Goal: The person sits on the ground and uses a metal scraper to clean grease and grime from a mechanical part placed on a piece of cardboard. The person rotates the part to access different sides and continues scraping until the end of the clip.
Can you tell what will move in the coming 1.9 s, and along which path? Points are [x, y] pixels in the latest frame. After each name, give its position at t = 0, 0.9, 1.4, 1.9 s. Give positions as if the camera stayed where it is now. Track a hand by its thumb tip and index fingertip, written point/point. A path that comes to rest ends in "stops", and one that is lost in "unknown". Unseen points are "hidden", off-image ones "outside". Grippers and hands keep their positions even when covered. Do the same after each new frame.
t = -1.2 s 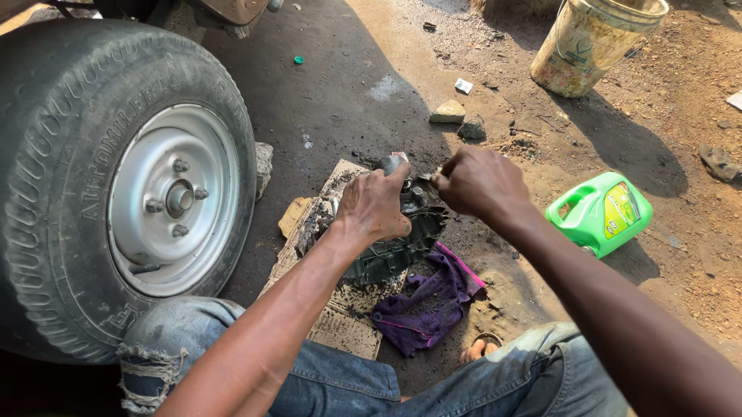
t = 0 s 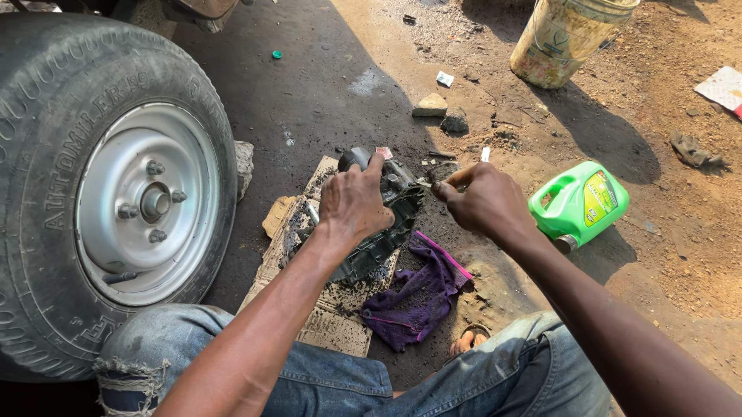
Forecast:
greasy metal engine casing: [369, 222] [362, 227] [353, 228] [361, 229]
thin metal scraper: [427, 185] [409, 189] [399, 197] [420, 210]
left hand: [368, 206]/[375, 161] [353, 210]/[353, 182] [341, 212]/[341, 181] [352, 214]/[355, 186]
right hand: [437, 190]/[445, 193] [411, 188]/[421, 189] [405, 200]/[413, 204] [431, 213]/[433, 213]

